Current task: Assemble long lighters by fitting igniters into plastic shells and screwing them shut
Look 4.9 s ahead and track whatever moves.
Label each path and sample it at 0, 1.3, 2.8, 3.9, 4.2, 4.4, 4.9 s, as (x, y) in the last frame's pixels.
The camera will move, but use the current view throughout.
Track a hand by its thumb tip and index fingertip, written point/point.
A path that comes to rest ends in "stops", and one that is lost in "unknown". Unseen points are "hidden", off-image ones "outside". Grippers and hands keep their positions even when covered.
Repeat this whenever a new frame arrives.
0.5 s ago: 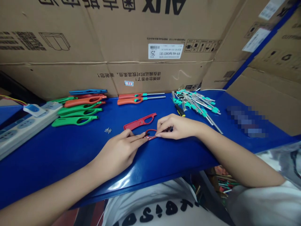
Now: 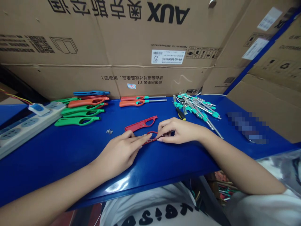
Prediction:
left hand: (140, 145)/(152, 135) (138, 146)/(151, 141) (139, 145)/(151, 141) (143, 145)/(149, 137) (142, 144)/(148, 139) (142, 144)/(147, 139) (142, 144)/(145, 138)
right hand: (160, 141)/(156, 142) (182, 103)/(182, 104) (159, 133)/(159, 135) (156, 137)/(156, 138) stops

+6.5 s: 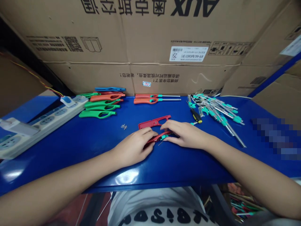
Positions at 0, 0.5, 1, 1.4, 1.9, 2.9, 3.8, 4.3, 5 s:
left hand: (154, 143)/(160, 139) (160, 140)/(159, 141) (159, 140)/(158, 141) (158, 138)/(156, 139) (157, 139)/(157, 140) (158, 141)/(157, 140) (156, 136)/(157, 139) (158, 140)/(160, 132) (153, 142)/(162, 135)
right hand: (165, 139)/(161, 131) (162, 142)/(162, 138) (166, 142)/(163, 136) (167, 139)/(166, 138) (165, 141)/(168, 143) (164, 141)/(162, 135) (166, 138)/(162, 132) (169, 139)/(162, 131) (166, 133)/(168, 134)

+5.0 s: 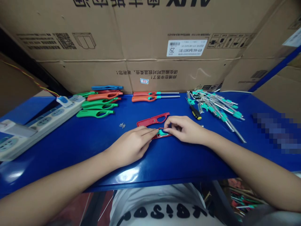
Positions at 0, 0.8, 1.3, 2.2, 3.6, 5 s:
small clear gas tank with valve: hidden hidden hidden (160, 133) (156, 128) (155, 133)
left hand: (152, 140)/(161, 133) (150, 140)/(159, 132) (151, 141)/(161, 133) (157, 139)/(161, 134) (158, 133)/(156, 133) (157, 136)/(154, 134)
right hand: (165, 131)/(166, 132) (168, 141)/(165, 136) (203, 107)/(205, 108) (160, 138)/(159, 134) (164, 134)/(165, 135) (166, 132)/(166, 135)

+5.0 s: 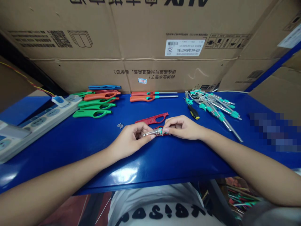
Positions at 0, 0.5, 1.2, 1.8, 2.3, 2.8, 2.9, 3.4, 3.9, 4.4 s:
right hand: (164, 132)/(164, 134) (164, 133)/(164, 135) (163, 127)/(165, 131) (161, 128)/(165, 130) (159, 130)/(165, 131) (160, 123)/(164, 129) (161, 122)/(164, 127) (160, 124)/(164, 128) (160, 122)/(163, 128) (163, 117)/(163, 125)

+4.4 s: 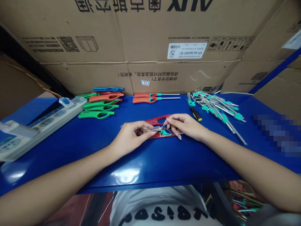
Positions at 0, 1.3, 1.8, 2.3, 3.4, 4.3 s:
small clear gas tank with valve: (153, 130) (152, 139) (152, 139) (151, 139) (155, 138) hidden
left hand: (156, 133)/(155, 130) (154, 142)/(156, 141) (154, 141)/(153, 141) (153, 141)/(155, 140) (151, 143)/(154, 133) (150, 143)/(165, 138)
right hand: (165, 119)/(165, 126) (165, 130)/(160, 131) (167, 142)/(158, 140) (168, 143)/(158, 142) (173, 137)/(171, 138) (173, 135)/(171, 138)

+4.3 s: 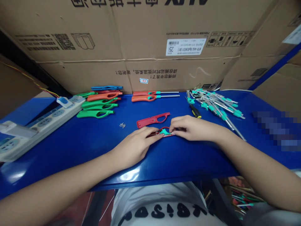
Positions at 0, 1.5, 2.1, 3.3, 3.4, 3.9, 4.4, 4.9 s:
red lighter shell with metal nozzle: (159, 133) (158, 134) (158, 135) (157, 131) (157, 131) (158, 121) (158, 133) (154, 131)
red shell cover half: (153, 120) (159, 122) (159, 130) (157, 129) (157, 128) (158, 118) (158, 130) (154, 129)
left hand: (149, 141)/(165, 136) (149, 129)/(155, 120) (150, 137)/(152, 131) (152, 135)/(152, 130) (152, 135)/(153, 130) (147, 126)/(146, 121) (149, 135)/(153, 127) (153, 138)/(155, 128)
right hand: (172, 133)/(171, 136) (169, 117)/(167, 117) (169, 135)/(164, 126) (167, 132)/(167, 130) (167, 132)/(168, 130) (174, 122)/(176, 120) (173, 120)/(183, 128) (167, 131)/(165, 128)

